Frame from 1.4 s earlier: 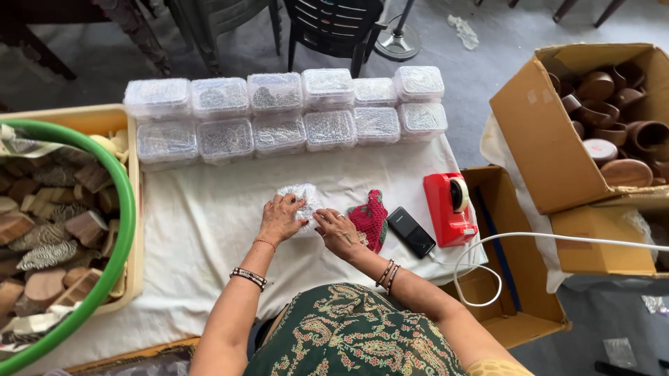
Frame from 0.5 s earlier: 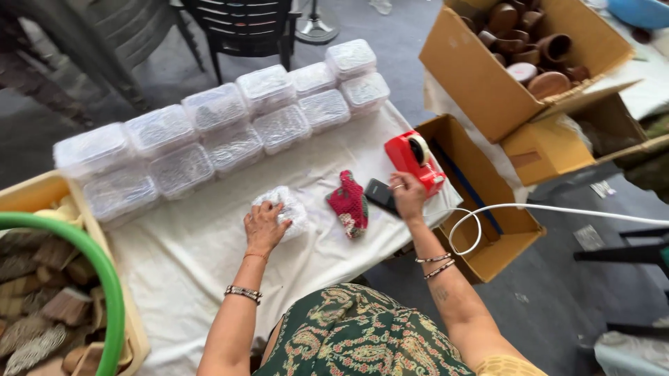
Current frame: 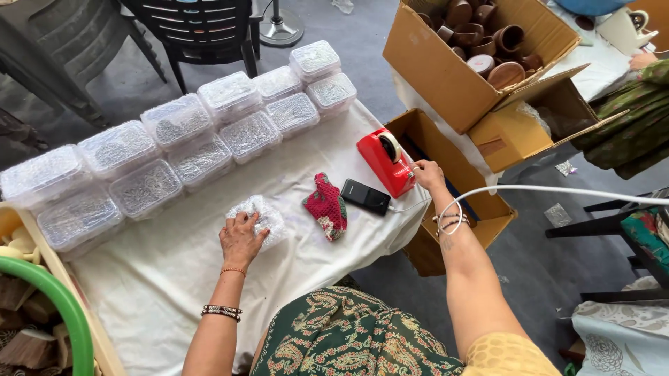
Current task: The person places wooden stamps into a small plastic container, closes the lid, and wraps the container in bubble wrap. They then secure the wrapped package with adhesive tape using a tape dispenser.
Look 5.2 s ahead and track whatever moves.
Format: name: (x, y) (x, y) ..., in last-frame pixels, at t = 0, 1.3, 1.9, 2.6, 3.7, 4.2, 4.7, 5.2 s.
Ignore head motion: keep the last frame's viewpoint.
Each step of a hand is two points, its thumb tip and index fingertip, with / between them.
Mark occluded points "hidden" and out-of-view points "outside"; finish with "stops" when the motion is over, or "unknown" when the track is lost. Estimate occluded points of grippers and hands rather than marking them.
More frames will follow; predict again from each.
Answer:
strip of clear tape: (409, 163) (415, 182) (303, 216) (268, 223) (274, 226) (281, 222) (280, 223) hidden
right hand: (412, 162)/(414, 162) (412, 184)/(413, 190) (303, 212)/(304, 216) (269, 223)/(281, 225) (280, 225)/(282, 225) (287, 220)/(286, 219) (285, 225)/(286, 222) (290, 218)/(286, 216)

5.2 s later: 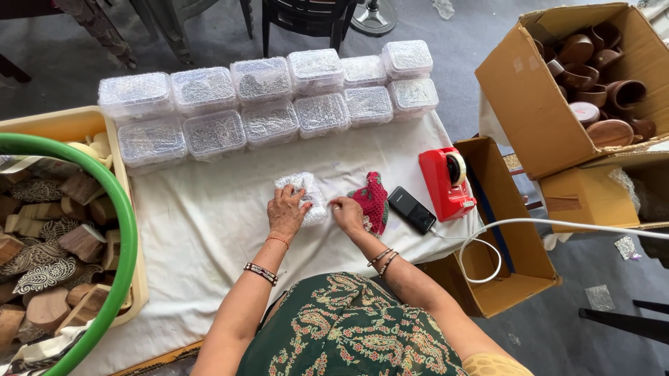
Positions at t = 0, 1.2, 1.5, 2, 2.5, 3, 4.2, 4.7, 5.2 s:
strip of clear tape: hidden hidden hidden (464, 185) (475, 200) (466, 211) (307, 179) (308, 185) (310, 189)
left hand: (311, 207)/(303, 192) (300, 206)/(305, 191) (300, 206)/(304, 191) (300, 207)/(304, 192) (299, 207)/(303, 192) (300, 209)/(304, 193) (301, 210)/(295, 173) (299, 211)/(299, 185) (298, 207)/(308, 183)
right hand: (334, 204)/(331, 201) (488, 207)/(486, 205) (477, 198)/(481, 195) (462, 193)/(461, 195) (480, 206)/(480, 217) (467, 212)/(464, 213) (311, 170)/(309, 172) (313, 181)/(312, 183) (316, 184)/(313, 188)

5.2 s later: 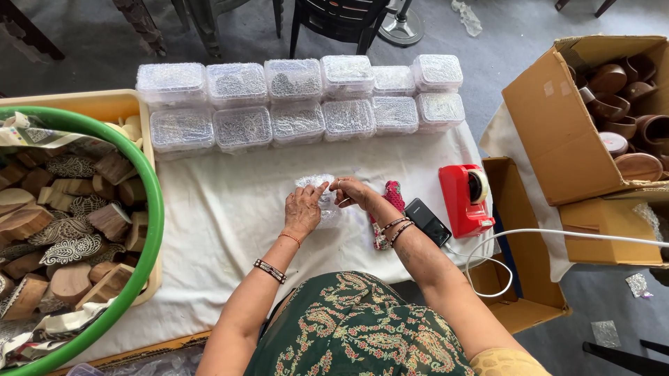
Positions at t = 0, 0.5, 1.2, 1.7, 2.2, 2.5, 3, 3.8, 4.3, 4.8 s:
left hand: (314, 205)/(327, 183) (315, 204)/(323, 187) (315, 205)/(322, 187) (313, 204)/(322, 186) (315, 205)/(322, 185) (314, 205)/(322, 186) (315, 206)/(322, 187) (300, 209)/(299, 191) (313, 216)/(312, 200) (301, 210)/(289, 186)
right hand: (333, 185)/(330, 188) (331, 192)/(341, 196) (340, 194)/(344, 195) (339, 194)/(341, 197) (339, 198)/(338, 199) (351, 194)/(348, 187) (337, 205)/(333, 192) (344, 202)/(344, 190) (330, 217)/(322, 203) (360, 202)/(359, 194)

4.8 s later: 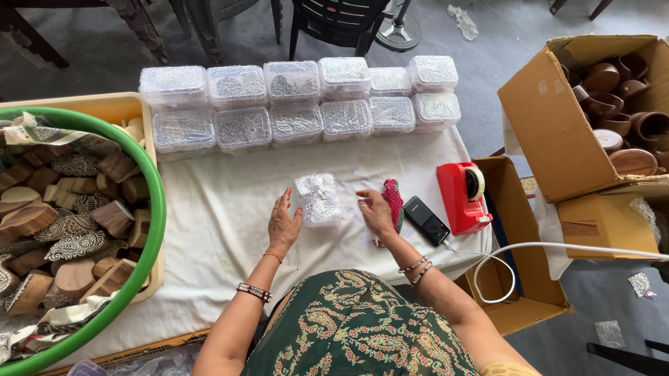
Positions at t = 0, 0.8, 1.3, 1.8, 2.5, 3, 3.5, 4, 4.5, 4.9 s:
strip of clear tape: hidden hidden hidden hidden hidden (478, 198) (485, 207) (479, 224) (468, 229) (332, 214)
left hand: (301, 210)/(289, 187) (304, 207)/(299, 201) (313, 210)/(307, 188) (318, 214)/(315, 194) (322, 214)/(319, 195) (323, 215)/(320, 196) (322, 216)/(319, 197) (322, 215)/(319, 195) (324, 213)/(318, 193) (312, 206)/(315, 203)
right hand: (360, 201)/(358, 193) (331, 201)/(334, 200) (320, 196)/(338, 188) (357, 200)/(361, 197) (495, 218)/(493, 219) (476, 204)/(473, 206) (490, 214)/(485, 217) (480, 221)/(476, 226) (467, 227)/(466, 225) (343, 217)/(338, 214)

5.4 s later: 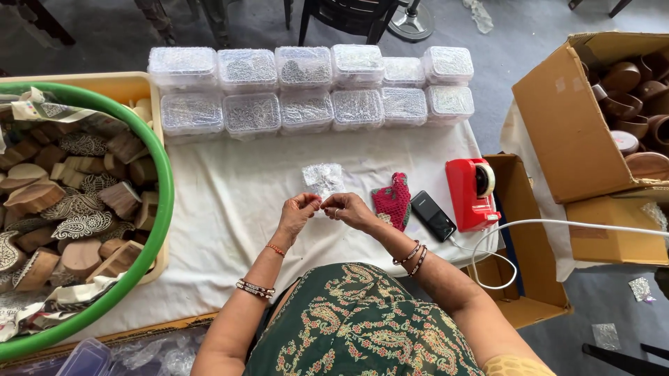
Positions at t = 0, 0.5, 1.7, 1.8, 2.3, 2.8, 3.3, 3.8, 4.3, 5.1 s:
left hand: (318, 201)/(320, 200) (321, 204)/(319, 204) (315, 201)/(321, 200) (316, 202)/(322, 202) (307, 208)/(313, 210) (299, 206)/(304, 209) (300, 205)/(302, 209) (306, 208)/(307, 212) (306, 213)/(306, 217) (314, 219)/(308, 221)
right hand: (326, 211)/(322, 209) (326, 211)/(321, 208) (322, 225)/(314, 193) (321, 226)/(314, 193) (330, 214)/(320, 197) (333, 219)/(317, 207) (331, 225)/(328, 218) (326, 208)/(316, 219) (327, 207)/(314, 222) (326, 214)/(327, 218)

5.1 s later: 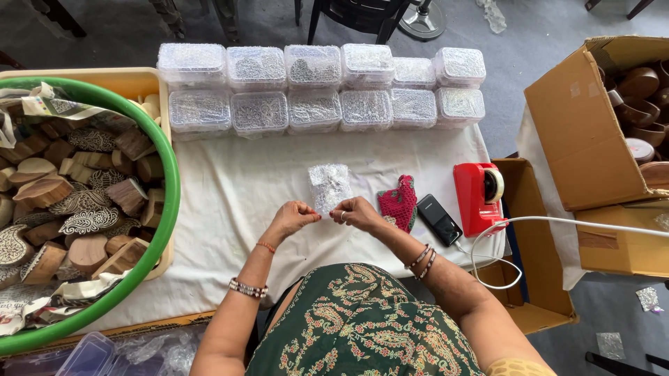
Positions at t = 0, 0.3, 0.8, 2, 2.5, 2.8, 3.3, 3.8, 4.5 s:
bubble-wrapped plastic container: (330, 188) (330, 188) (330, 188) (331, 184) (330, 174) (338, 168) (327, 178) (330, 179) (329, 190)
strip of clear tape: (326, 216) (322, 199) (321, 203) hidden hidden hidden hidden hidden hidden
left hand: (319, 218)/(313, 219) (314, 200)/(316, 205) (315, 205)/(301, 205) (322, 196)/(310, 185) (319, 196)/(314, 183) (307, 180)/(311, 177) (307, 187)/(305, 168) (311, 192)/(306, 165) (305, 189)/(305, 184)
right hand: (332, 213)/(332, 217) (327, 196)/(331, 203) (323, 201)/(333, 204) (346, 193)/(353, 193) (343, 188)/(351, 178) (344, 190)/(356, 161) (344, 205)/(351, 183) (354, 186)/(355, 167) (352, 192)/(351, 191)

